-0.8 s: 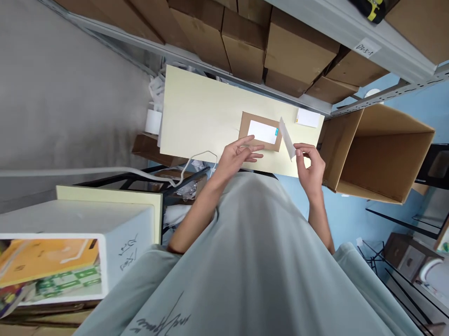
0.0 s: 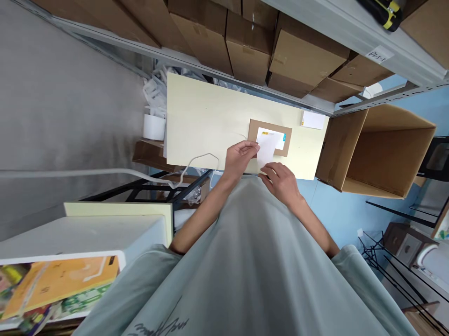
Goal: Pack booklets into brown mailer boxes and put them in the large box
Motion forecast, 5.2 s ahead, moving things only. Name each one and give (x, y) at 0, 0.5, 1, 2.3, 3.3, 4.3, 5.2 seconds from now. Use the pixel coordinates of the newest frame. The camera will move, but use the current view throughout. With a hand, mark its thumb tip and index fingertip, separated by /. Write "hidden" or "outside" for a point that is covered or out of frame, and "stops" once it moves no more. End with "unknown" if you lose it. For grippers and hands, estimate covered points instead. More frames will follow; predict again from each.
white shipping label: (267, 147) (270, 147) (262, 159) (270, 138) stops
left hand: (261, 145)/(257, 147) (265, 144)/(258, 146) (260, 154)/(254, 157) (264, 144)/(265, 146) unknown
right hand: (261, 175)/(259, 173) (279, 155)/(279, 159) (278, 167)/(275, 172) (281, 132)/(281, 133) (279, 137)/(283, 129) (277, 146)/(283, 134) (288, 155)/(294, 148)

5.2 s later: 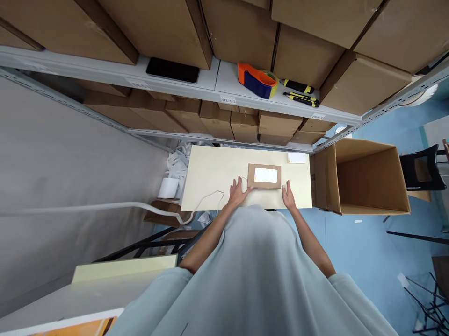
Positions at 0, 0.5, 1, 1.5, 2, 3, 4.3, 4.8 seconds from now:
white shipping label: (265, 175) (268, 176) (271, 176) (274, 177) (317, 202) (380, 201) hidden hidden
small brown mailer box: (265, 176) (263, 175) (261, 181) (272, 182) (312, 204) (376, 204) (348, 187) (339, 189)
left hand: (252, 186)/(241, 176) (247, 176)/(245, 173) (245, 182)/(244, 179) (252, 191)/(251, 186) (290, 207)/(290, 200) (359, 206)/(356, 202) (352, 188)/(347, 180) (343, 191)/(339, 184)
right hand: (282, 186)/(287, 180) (281, 177)/(281, 172) (276, 181)/(277, 178) (287, 197)/(286, 195) (325, 229)/(322, 224) (395, 227)/(396, 220) (352, 193)/(349, 193) (341, 194)/(337, 194)

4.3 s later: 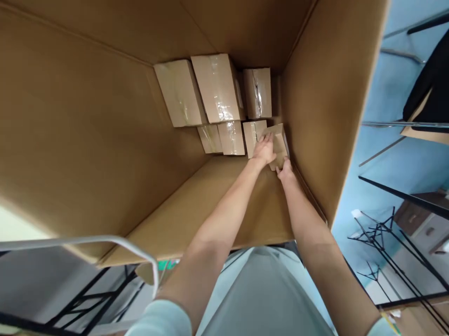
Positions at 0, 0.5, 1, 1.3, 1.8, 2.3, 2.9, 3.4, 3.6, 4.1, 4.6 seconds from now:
small brown mailer box: (278, 145) (278, 140) (275, 136) (274, 139) (274, 145) (274, 147) hidden hidden hidden hidden hidden
left hand: (275, 153)/(273, 132) (279, 146)/(279, 130) (275, 157)/(280, 153) (271, 161)/(273, 153) (269, 165)/(270, 160) (261, 172)/(261, 170) outside outside outside outside outside
right hand: (284, 156)/(282, 156) (281, 148)/(276, 149) (282, 140)/(279, 143) (273, 137)/(277, 126) (272, 145)/(271, 138) (266, 176)/(269, 175) outside/(186, 297) unknown

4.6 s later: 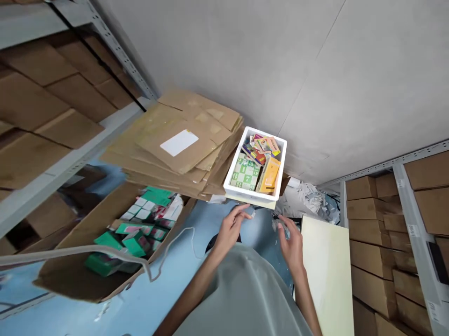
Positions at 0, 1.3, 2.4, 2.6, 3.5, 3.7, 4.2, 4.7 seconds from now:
pink booklet: (267, 145) (302, 168) (375, 309) outside (413, 324) (396, 304) (394, 296) outside
left hand: (244, 212)/(250, 207) (286, 146)/(284, 152) outside/(386, 320) outside (414, 318)/(420, 322) (406, 288)/(402, 284) (414, 293)/(400, 287) outside
right hand: (281, 224)/(277, 217) (300, 171)/(297, 175) outside outside (429, 323)/(412, 314) (434, 329)/(413, 314) (433, 334)/(421, 326) outside

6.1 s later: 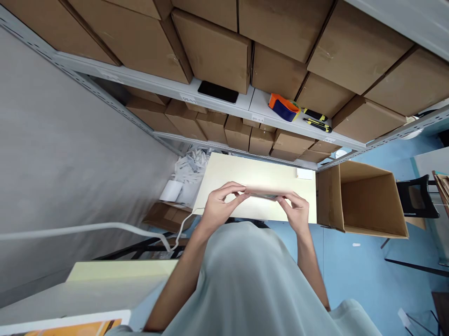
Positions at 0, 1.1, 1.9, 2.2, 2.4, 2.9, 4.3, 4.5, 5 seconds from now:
pink booklet: (262, 193) (257, 181) (259, 185) (260, 185) (255, 181) (263, 181) (257, 185) (259, 186) (251, 187)
left hand: (250, 194)/(249, 192) (247, 188)/(245, 185) (245, 188)/(246, 187) (247, 189)/(246, 190) (247, 187)/(246, 188) (259, 194)/(262, 187) (240, 185)/(245, 182) (242, 183)/(243, 186) (236, 185)/(239, 184)
right hand: (276, 197)/(273, 193) (272, 188)/(271, 182) (267, 190)/(264, 189) (268, 189)/(265, 186) (269, 188)/(270, 181) (267, 188)/(262, 188) (273, 188)/(270, 185) (269, 188)/(268, 189) (263, 188)/(262, 186)

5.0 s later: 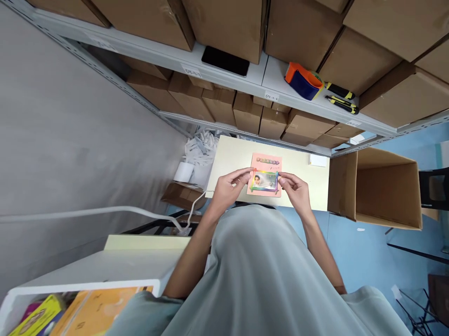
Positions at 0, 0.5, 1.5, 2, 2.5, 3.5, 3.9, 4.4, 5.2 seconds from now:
pink booklet: (265, 175) (256, 175) (227, 150) (227, 149) (227, 149) (227, 149) (227, 149) (225, 148) (271, 157)
translucent white wrapping sheet: hidden hidden (240, 181) (239, 184) (243, 184) (271, 185) (267, 184) stops
left hand: (250, 174)/(253, 172) (244, 188)/(251, 186) (216, 157)/(219, 151) (206, 179)/(206, 179) (208, 178)/(207, 179) (239, 175)/(230, 170) (238, 175)/(228, 169) (235, 181)/(229, 172) (237, 176)/(225, 170)
right hand: (280, 178)/(277, 175) (247, 170)/(248, 171) (228, 151)/(232, 151) (274, 180)/(279, 182) (282, 185)/(281, 189) (319, 188)/(318, 191) (277, 176)/(277, 175) (221, 151)/(231, 151) (276, 160)/(275, 164)

